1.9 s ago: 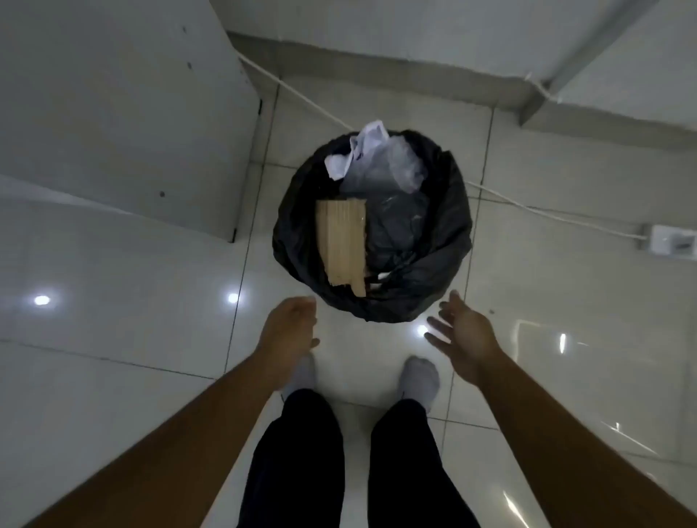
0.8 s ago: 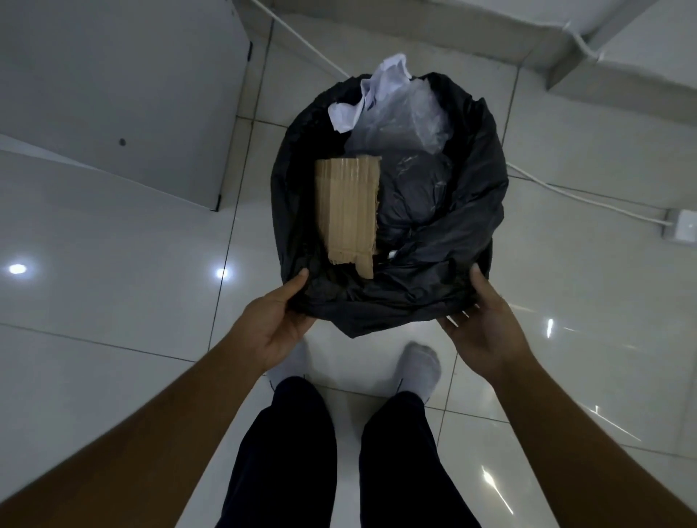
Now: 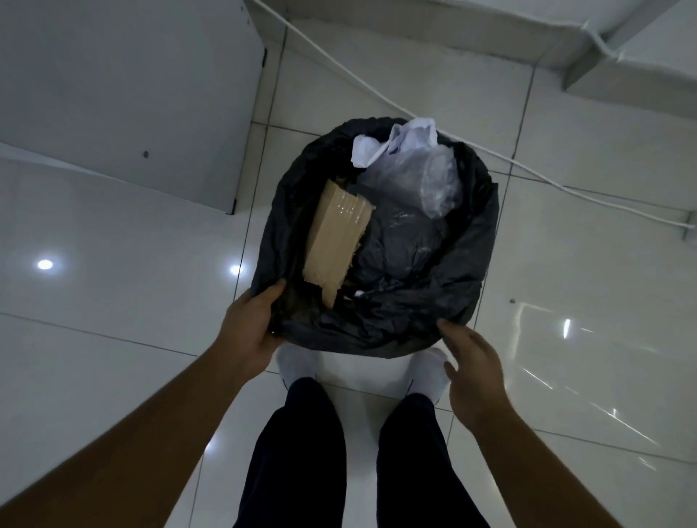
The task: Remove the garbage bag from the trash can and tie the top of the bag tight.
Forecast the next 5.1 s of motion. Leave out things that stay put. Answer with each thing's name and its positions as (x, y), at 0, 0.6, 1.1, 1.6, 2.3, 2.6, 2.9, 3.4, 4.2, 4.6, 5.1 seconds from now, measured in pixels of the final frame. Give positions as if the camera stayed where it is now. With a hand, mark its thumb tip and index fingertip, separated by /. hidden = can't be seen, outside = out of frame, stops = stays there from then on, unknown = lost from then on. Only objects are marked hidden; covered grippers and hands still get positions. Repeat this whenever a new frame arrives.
black garbage bag with red drawstring: (376, 240) (378, 235) (379, 219) (390, 221) (394, 201) (389, 212) (398, 251) (406, 261) (386, 252) (296, 303) hidden
left hand: (287, 279)/(289, 274) (250, 219)/(274, 229) (284, 217)/(284, 218) (288, 220)/(274, 199) (267, 199)/(230, 162) (218, 199)/(176, 168) (218, 268)/(228, 269) (201, 280)/(179, 258) outside/(54, 329) outside/(17, 367) outside
right hand: (441, 327)/(440, 321) (516, 220)/(475, 237) (486, 180)/(480, 182) (492, 140)/(488, 130) (472, 81)/(466, 67) (554, 70)/(538, 66) (534, 205)/(552, 223) (610, 244)/(574, 244) outside outside unknown

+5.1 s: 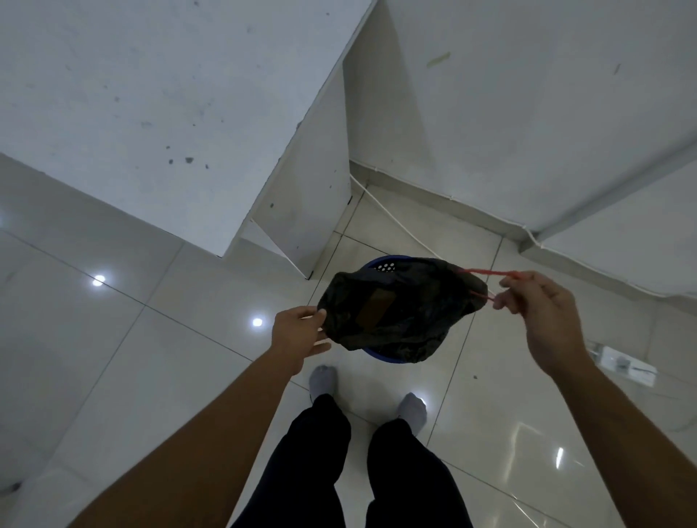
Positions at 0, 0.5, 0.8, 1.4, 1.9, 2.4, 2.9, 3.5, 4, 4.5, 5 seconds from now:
black garbage bag with red drawstring: (401, 308) (415, 313) (424, 310) (416, 303) (407, 294) (403, 294) (368, 324) (413, 355) (439, 342) (391, 293) (375, 277)
left hand: (326, 312)/(324, 312) (345, 328)/(342, 323) (354, 323)/(356, 323) (352, 312)/(347, 315) (371, 318)/(366, 321) (343, 303)/(341, 311) (296, 252)/(302, 265) (375, 226)/(382, 235) (365, 194)/(365, 201) (354, 149)/(354, 151) (355, 187)/(368, 172)
right hand: (511, 284)/(499, 289) (531, 283)/(516, 305) (419, 341)/(426, 350) (376, 325)/(372, 325) (368, 323)/(363, 323) (375, 321)/(369, 319) (446, 303)/(437, 312) (469, 297)/(469, 266) (455, 248)/(449, 260) (369, 217)/(387, 172) (383, 204)/(378, 198)

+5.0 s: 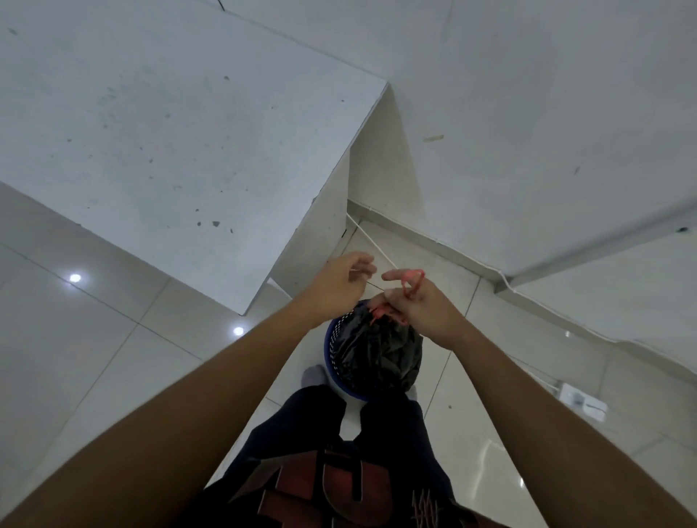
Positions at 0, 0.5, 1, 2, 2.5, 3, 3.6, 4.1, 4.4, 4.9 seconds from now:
black garbage bag with red drawstring: (377, 351) (399, 353) (394, 353) (383, 346) (385, 350) (383, 357) (381, 357) (383, 343) stops
left hand: (365, 276)/(375, 260) (409, 330)/(412, 305) (395, 302)/(399, 313) (382, 291)/(383, 297) (381, 296)/(386, 308) (380, 301)/(380, 318) (390, 287)/(395, 312) (324, 266)/(346, 274) (326, 266)/(347, 272) (333, 276)/(350, 280)
right hand: (386, 291)/(381, 282) (407, 303)/(407, 288) (406, 313)/(405, 304) (393, 275)/(399, 282) (397, 279)/(391, 292) (395, 303)/(388, 303) (387, 306)/(410, 312) (427, 293)/(457, 306) (381, 315)/(391, 307) (417, 282)/(410, 291)

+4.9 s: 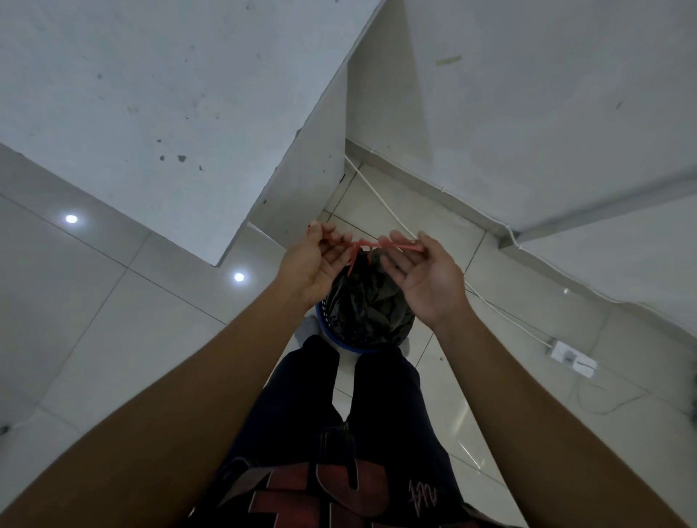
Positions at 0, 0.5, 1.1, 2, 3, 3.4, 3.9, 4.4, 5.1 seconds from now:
left hand: (317, 224)/(336, 230) (337, 292)/(343, 285) (337, 299)/(341, 305) (352, 283)/(355, 298) (356, 263)/(358, 274) (361, 257)/(359, 262) (358, 291)/(375, 272) (331, 263)/(319, 251) (369, 262)/(379, 254)
right hand: (413, 235)/(404, 246) (405, 281)/(428, 279) (439, 266)/(445, 282) (395, 281)/(384, 280) (362, 268)/(358, 272) (363, 273)/(355, 279) (378, 268)/(368, 272) (381, 268)/(375, 264) (393, 270)/(380, 267)

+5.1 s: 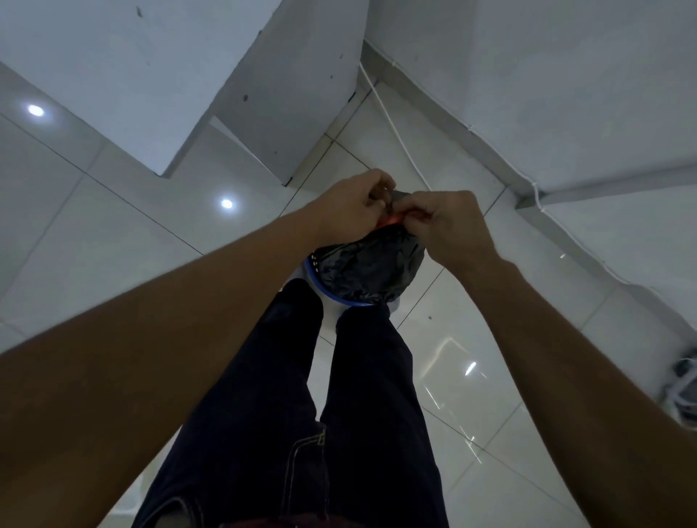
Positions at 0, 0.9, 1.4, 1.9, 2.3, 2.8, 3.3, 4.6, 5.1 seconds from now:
black garbage bag with red drawstring: (370, 256) (374, 249) (375, 252) (375, 249) (379, 241) (375, 243) (373, 235) (366, 247) (367, 243)
left hand: (379, 202)/(394, 192) (357, 208)/(357, 214) (330, 217)/(329, 227) (347, 225)/(346, 226) (364, 244)/(361, 223) (355, 222)/(348, 209) (341, 219)/(352, 203) (321, 237)/(317, 232) (316, 244)/(318, 254)
right hand: (410, 217)/(393, 210) (392, 246)/(397, 245) (401, 254)/(408, 249) (398, 255)/(416, 223) (347, 251)/(355, 237) (333, 256)/(371, 210) (320, 264)/(380, 205) (348, 245)/(363, 229) (366, 227)/(376, 214)

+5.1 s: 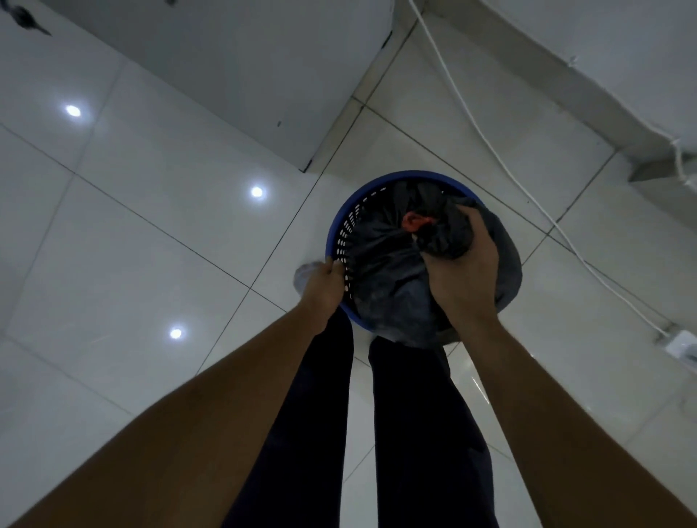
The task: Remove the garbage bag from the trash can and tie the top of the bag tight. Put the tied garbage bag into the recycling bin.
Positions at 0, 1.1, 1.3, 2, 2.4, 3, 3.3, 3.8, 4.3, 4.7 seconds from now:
black garbage bag with red drawstring: (425, 263) (485, 409) hidden hidden hidden hidden hidden hidden hidden hidden
left hand: (342, 259)/(346, 270) (416, 292)/(404, 229) unknown
right hand: (421, 236)/(439, 213) (529, 395)/(587, 328) unknown

